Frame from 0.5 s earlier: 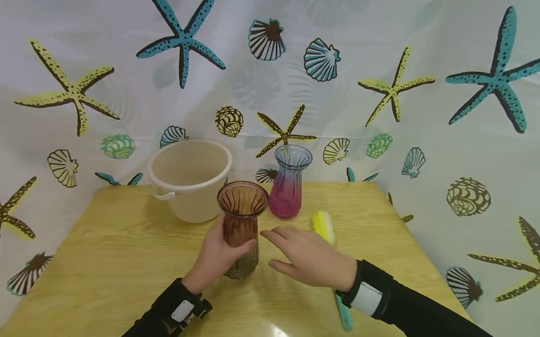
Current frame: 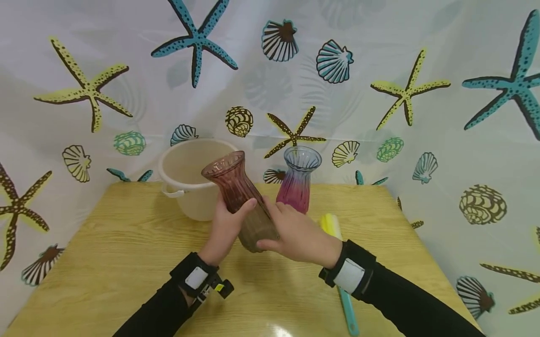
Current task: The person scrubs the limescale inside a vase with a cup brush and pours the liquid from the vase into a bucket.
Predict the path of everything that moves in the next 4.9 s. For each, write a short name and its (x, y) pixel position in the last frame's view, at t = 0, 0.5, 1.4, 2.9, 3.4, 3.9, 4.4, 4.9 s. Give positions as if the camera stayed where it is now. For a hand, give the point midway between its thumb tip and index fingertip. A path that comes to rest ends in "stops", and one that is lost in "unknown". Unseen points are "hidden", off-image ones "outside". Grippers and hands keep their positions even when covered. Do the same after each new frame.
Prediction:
brown glass vase: (242, 199) (237, 181) (233, 172) (259, 189) (258, 185) stops
left hand: (247, 187) (242, 166) (238, 157) (264, 183) (262, 180) (266, 196) (291, 187) (293, 190)
right hand: (262, 217) (261, 189) (250, 166) (269, 197) (270, 201) (303, 196) (302, 178) (297, 181)

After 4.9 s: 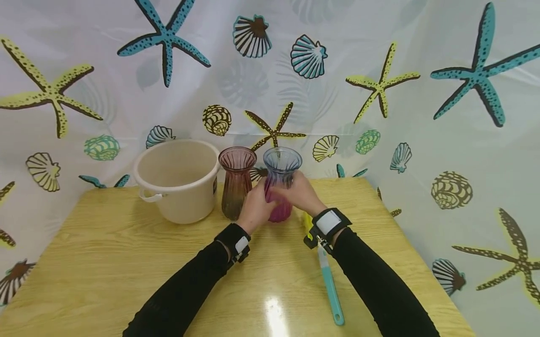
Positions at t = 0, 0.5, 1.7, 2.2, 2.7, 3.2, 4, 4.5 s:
blue and pink glass vase: (279, 184) (278, 197) (346, 203) (362, 222) (348, 226) (317, 231) (313, 235) (313, 235)
yellow sponge cup brush with teal handle: (325, 264) (325, 264) (325, 264) (325, 264) (325, 264) (292, 274) (285, 278) (279, 258)
left hand: (274, 187) (274, 200) (338, 209) (353, 223) (338, 228) (309, 234) (302, 287) (288, 254)
right hand: (277, 178) (275, 194) (338, 201) (355, 216) (342, 218) (313, 226) (310, 230) (310, 230)

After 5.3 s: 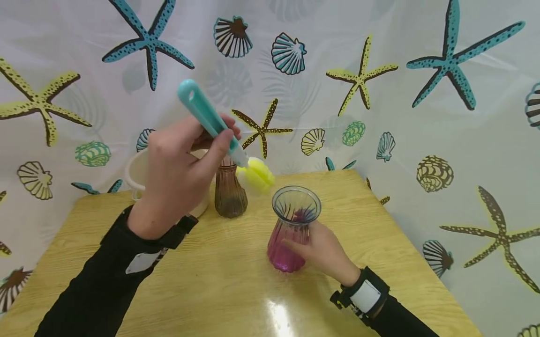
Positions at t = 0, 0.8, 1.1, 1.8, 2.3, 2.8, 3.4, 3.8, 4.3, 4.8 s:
yellow sponge cup brush with teal handle: (229, 144) (293, 164) (292, 169) (289, 180) (291, 213) (276, 223) (275, 222) (280, 222) stops
left hand: (238, 131) (299, 144) (299, 150) (301, 163) (299, 197) stops

